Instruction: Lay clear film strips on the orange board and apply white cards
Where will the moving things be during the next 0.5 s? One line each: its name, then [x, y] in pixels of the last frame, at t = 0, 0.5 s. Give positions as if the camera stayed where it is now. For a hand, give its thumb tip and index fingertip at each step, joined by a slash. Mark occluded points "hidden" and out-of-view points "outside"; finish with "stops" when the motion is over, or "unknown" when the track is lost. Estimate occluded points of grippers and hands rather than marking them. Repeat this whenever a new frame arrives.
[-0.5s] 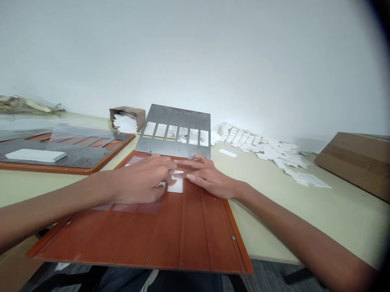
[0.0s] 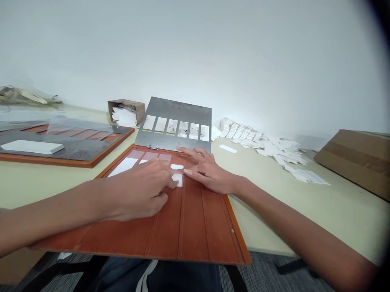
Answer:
right hand: [186, 171]/[174, 175] [179, 166]/[171, 171]

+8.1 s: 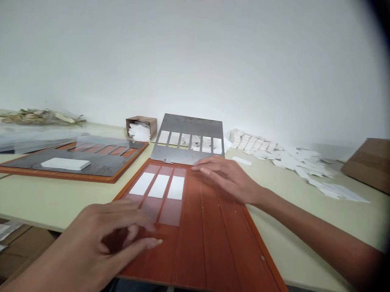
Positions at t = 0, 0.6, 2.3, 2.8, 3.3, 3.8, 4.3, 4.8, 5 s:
left hand: [154, 233]/[151, 235] [172, 231]/[178, 229] [171, 212]/[181, 212] [166, 203]/[175, 197] [175, 183]/[181, 180] [176, 185]/[176, 183] [177, 183]/[177, 176] [177, 183]/[178, 171] [177, 183]/[180, 170]
right hand: [206, 172]/[194, 175] [187, 188]/[188, 203] [191, 191]/[179, 190] [191, 191]/[180, 192] [192, 190]/[183, 195] [196, 182]/[186, 173] [195, 188]/[183, 179] [194, 193]/[181, 181] [194, 193]/[181, 182]

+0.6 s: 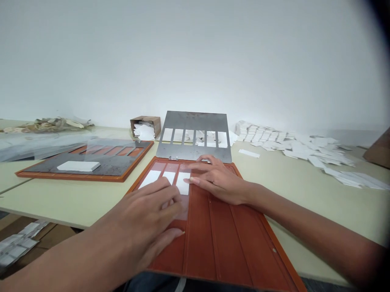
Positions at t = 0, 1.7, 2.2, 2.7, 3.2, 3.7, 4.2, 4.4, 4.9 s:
left hand: [179, 224]/[185, 222] [177, 206]/[188, 206] [172, 197]/[181, 191] [180, 178]/[186, 175] [182, 180]/[182, 178] [183, 178]/[182, 171] [182, 178]/[183, 167] stops
right hand: [192, 183]/[194, 197] [196, 185]/[185, 185] [196, 185]/[185, 186] [197, 184]/[189, 189] [201, 177]/[191, 168] [200, 183]/[188, 175] [199, 187]/[186, 176] [200, 187]/[186, 177] [198, 189]/[182, 178]

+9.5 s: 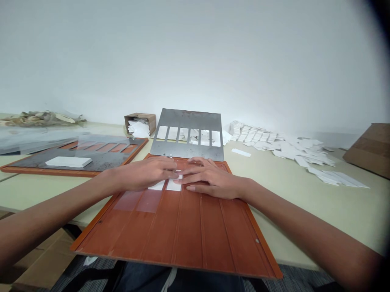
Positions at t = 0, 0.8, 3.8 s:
left hand: [168, 174]/[179, 180] [170, 174]/[183, 169] unknown

